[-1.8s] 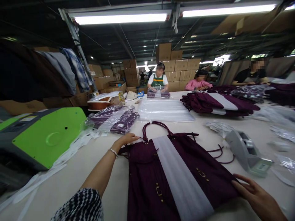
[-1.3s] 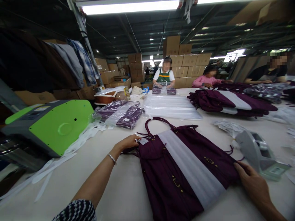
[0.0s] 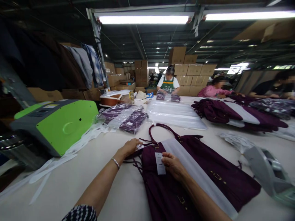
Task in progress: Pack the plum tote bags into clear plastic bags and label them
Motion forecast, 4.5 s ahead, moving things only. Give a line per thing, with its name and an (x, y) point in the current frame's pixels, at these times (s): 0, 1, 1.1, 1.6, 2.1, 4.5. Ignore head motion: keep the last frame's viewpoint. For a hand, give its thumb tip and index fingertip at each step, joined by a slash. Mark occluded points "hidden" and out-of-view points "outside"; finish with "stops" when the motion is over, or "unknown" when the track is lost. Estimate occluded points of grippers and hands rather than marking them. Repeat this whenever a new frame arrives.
plum tote bag with white band: (191, 175) (189, 164) (189, 164) (189, 165) (189, 176) (179, 158)
white hang tags: (160, 163) (157, 159) (164, 160) (192, 172) stops
left hand: (137, 149)/(142, 145) (161, 169)/(159, 161) (159, 167)/(159, 163) (147, 151)/(146, 147) (150, 188)/(152, 183) outside/(174, 216)

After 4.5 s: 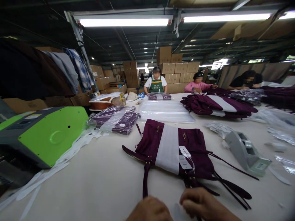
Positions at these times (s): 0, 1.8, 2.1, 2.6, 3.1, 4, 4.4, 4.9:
plum tote bag with white band: (170, 149) (169, 157) (168, 154) (168, 147) (168, 144) (159, 151) (157, 153) (159, 148)
left hand: (166, 210)/(166, 198) (142, 142)/(141, 141) (145, 138)/(145, 135) unknown
right hand: (186, 201)/(188, 204) (199, 144)/(201, 142) (173, 130)/(172, 130) (153, 122)/(152, 122) (144, 118)/(145, 117) (148, 127)/(147, 125) (189, 124)/(189, 124) (189, 128)/(187, 128)

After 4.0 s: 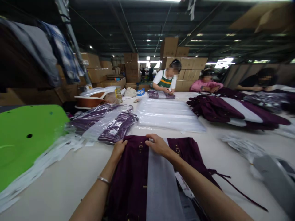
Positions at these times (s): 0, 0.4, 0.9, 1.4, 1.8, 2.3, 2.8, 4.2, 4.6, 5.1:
plum tote bag with white band: (160, 178) (157, 176) (161, 177) (163, 170) (162, 165) (157, 164) (158, 176) (158, 172) (162, 188) (164, 189)
left hand: (128, 139)/(129, 141) (129, 139)/(129, 141) (186, 139)/(180, 145) (190, 137)/(186, 139) (190, 141)/(187, 143) (192, 158)/(190, 146) (177, 141)/(178, 141) (134, 142)/(135, 139) (135, 152)/(131, 141) (120, 178)/(117, 163)
right hand: (147, 142)/(145, 137) (206, 143)/(205, 141) (204, 146)/(201, 146) (194, 150)/(189, 144) (193, 151)/(189, 146) (187, 142)/(186, 141) (169, 131)/(172, 125) (186, 138)/(189, 135) (192, 145)/(194, 136) (197, 174)/(196, 164)

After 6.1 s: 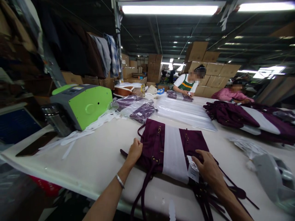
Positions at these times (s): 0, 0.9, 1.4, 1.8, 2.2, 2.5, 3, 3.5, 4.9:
plum tote bag with white band: (173, 151) (176, 152) (177, 150) (177, 151) (176, 150) (174, 152) (168, 153) (167, 153) (167, 147)
left hand: (141, 143)/(141, 143) (140, 141)/(141, 141) (144, 144)/(142, 146) (147, 143)/(142, 146) (146, 141)/(141, 145) (143, 145)/(144, 142) (151, 154)/(147, 153) (138, 147)/(137, 144) unknown
right hand: (193, 157)/(195, 151) (184, 162)/(184, 154) (186, 163)/(184, 155) (185, 162)/(183, 155) (185, 163)/(183, 155) (185, 164)/(182, 156) (186, 157)/(186, 150) (212, 170)/(210, 167) (211, 171)/(208, 169)

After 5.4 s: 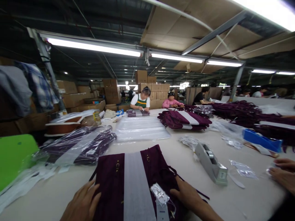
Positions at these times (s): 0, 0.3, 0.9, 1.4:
plum tote bag with white band: (137, 185) (140, 189) (141, 176) (141, 176)
left hand: (96, 195)/(100, 186) (111, 194)/(106, 182) (91, 176)/(101, 162) (99, 154)/(107, 146)
right hand: (175, 190)/(173, 180) (171, 169)/(173, 160) (154, 161)/(150, 158) (155, 161)/(151, 159)

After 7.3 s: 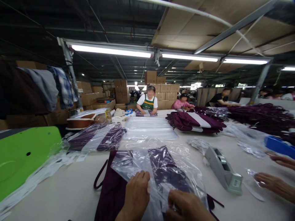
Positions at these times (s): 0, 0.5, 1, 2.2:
left hand: (143, 186)/(150, 184) (141, 179)/(143, 181) (141, 179)/(143, 182) (109, 164)/(110, 169)
right hand: (173, 212)/(171, 209) (188, 209)/(181, 208) (201, 202)/(195, 195) unknown

